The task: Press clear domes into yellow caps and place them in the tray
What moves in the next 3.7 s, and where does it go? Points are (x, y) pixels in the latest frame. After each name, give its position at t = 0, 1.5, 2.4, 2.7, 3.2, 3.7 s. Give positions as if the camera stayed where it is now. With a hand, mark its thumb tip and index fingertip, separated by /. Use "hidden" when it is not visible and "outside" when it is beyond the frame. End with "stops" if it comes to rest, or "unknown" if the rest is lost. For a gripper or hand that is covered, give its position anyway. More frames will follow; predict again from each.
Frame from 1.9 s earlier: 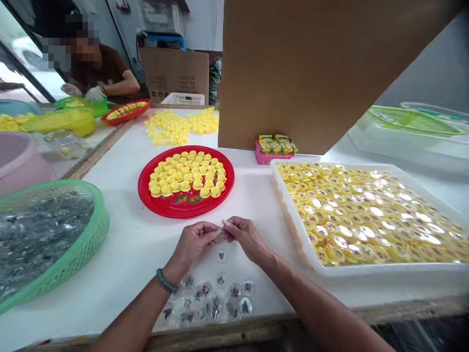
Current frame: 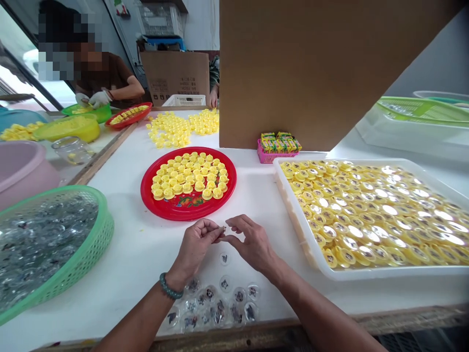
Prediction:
clear printed dome: (227, 230) (239, 226) (226, 235) stops
yellow cap: (207, 194) (215, 225) (224, 235) (224, 238) stops
left hand: (223, 229)/(220, 229) (214, 226)/(216, 216) (218, 234)/(226, 231) (219, 236)/(224, 234) (218, 238)/(221, 238) (227, 234)/(222, 235)
right hand: (226, 235)/(225, 225) (234, 232)/(233, 222) (227, 241)/(226, 234) (227, 241)/(227, 234) (229, 242)/(226, 237) (228, 242)/(225, 242)

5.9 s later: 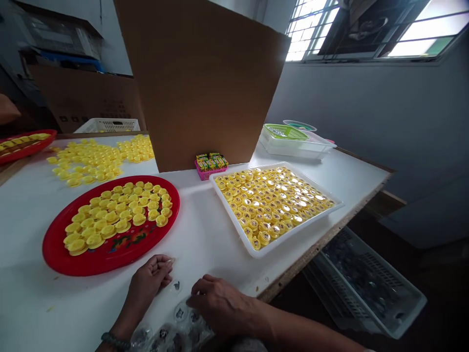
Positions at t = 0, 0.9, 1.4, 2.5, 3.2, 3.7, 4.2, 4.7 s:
clear printed dome: (191, 301) (172, 255) (179, 266) (184, 253) (192, 240) (186, 254) (178, 256) (182, 258)
yellow cap: (161, 220) (161, 220) (161, 220) (161, 220) (160, 217) (176, 259) (175, 258) (180, 260)
small glue applicator: (171, 261) (164, 256) (170, 274) (176, 252) hidden hidden hidden hidden
left hand: (175, 259)/(172, 261) (166, 260)/(168, 252) (169, 281)/(170, 273) (180, 250)/(180, 257) (163, 218)/(158, 216) (176, 263)/(181, 254) (172, 262)/(177, 253) (171, 258)/(176, 256)
right hand: (202, 316)/(199, 316) (172, 264)/(165, 250) (179, 273)/(176, 263) (182, 259)/(178, 249) (187, 246)/(186, 235) (188, 258)/(178, 250) (178, 259)/(169, 255) (179, 263)/(173, 257)

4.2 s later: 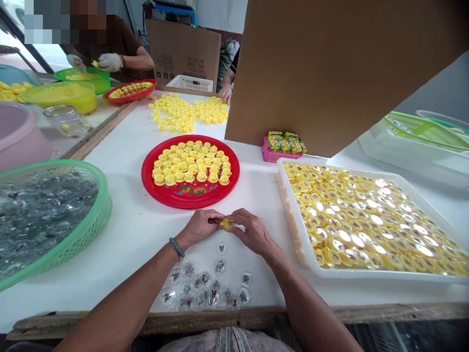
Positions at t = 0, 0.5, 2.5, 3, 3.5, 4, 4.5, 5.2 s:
clear printed dome: (227, 223) (231, 227) (318, 181) hidden hidden hidden hidden hidden
yellow cap: (226, 224) (229, 228) (317, 183) hidden hidden hidden hidden hidden
clear printed dome: (221, 248) (221, 248) (221, 248) (221, 248) (221, 248) (214, 238) (220, 234) (230, 225)
small glue applicator: hidden hidden hidden (225, 226) (220, 231) (215, 233) hidden hidden
right hand: (230, 228)/(223, 220) (230, 231)/(226, 223) (318, 186)/(313, 176) (330, 189)/(322, 175) (240, 260)/(230, 256) (222, 250)/(221, 252) (222, 236)/(221, 232) (232, 230)/(229, 216)

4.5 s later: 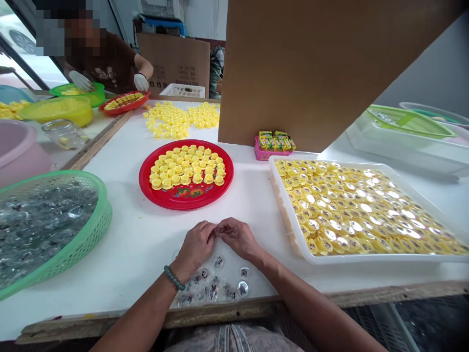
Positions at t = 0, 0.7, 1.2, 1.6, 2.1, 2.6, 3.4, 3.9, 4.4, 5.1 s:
clear printed dome: (218, 232) (226, 222) (242, 210) (240, 211) (231, 228) (225, 228) (227, 231) (246, 224) (318, 177) hidden
yellow cap: (208, 179) (208, 179) (208, 179) (210, 179) (220, 229) (224, 229) (226, 233) (243, 226) (317, 178) hidden
small glue applicator: hidden hidden (227, 184) (225, 193) (223, 205) (221, 217) (224, 221) stops
left hand: (211, 235)/(220, 231) (229, 219)/(227, 220) (227, 188)/(226, 187) (213, 180)/(214, 175) (223, 231)/(228, 224) (226, 234)/(227, 215) (228, 230)/(224, 226) (229, 224)/(222, 220) (229, 223)/(221, 221) (229, 224)/(224, 223)
right hand: (219, 233)/(218, 230) (228, 226)/(224, 213) (241, 213)/(241, 205) (240, 213)/(240, 205) (232, 231)/(226, 220) (228, 233)/(221, 226) (225, 234)/(226, 235) (251, 229)/(251, 221) (316, 179)/(317, 177) (262, 243)/(251, 238)

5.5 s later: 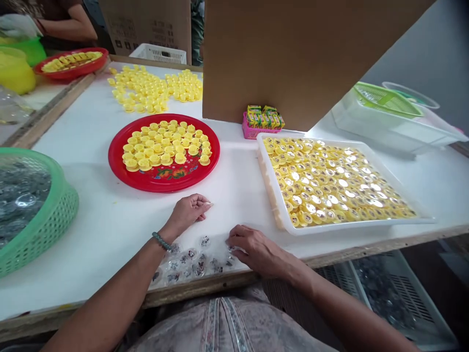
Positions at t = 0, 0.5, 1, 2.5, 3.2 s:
clear printed dome: (231, 246) (220, 225) (210, 201) (225, 187) (216, 201)
yellow cap: (204, 159) (204, 159) (204, 159) (202, 161) (214, 203)
left hand: (213, 204)/(210, 203) (213, 204)/(210, 204) (210, 198)/(211, 198) (207, 161)/(203, 157) (216, 204)/(217, 199)
right hand: (236, 251)/(229, 250) (222, 228)/(218, 224) (213, 201)/(210, 192) (224, 190)/(223, 179) (219, 203)/(214, 196)

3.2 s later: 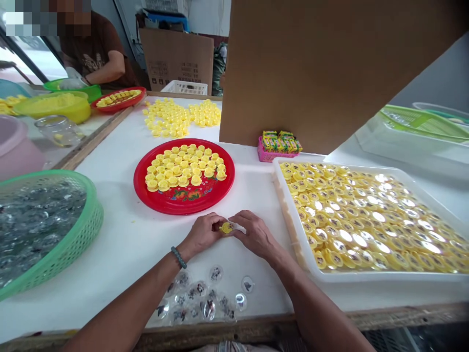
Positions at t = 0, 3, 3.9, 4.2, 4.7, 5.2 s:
clear printed dome: (248, 285) hidden (227, 223) (227, 219) (231, 218) (233, 217)
small glue applicator: hidden (225, 224) (222, 223) (221, 220) (209, 187) hidden
left hand: (229, 232)/(229, 225) (230, 226)/(225, 223) (224, 225)/(224, 222) (223, 220)/(223, 223) (211, 188)/(208, 191) (202, 178)/(197, 174)

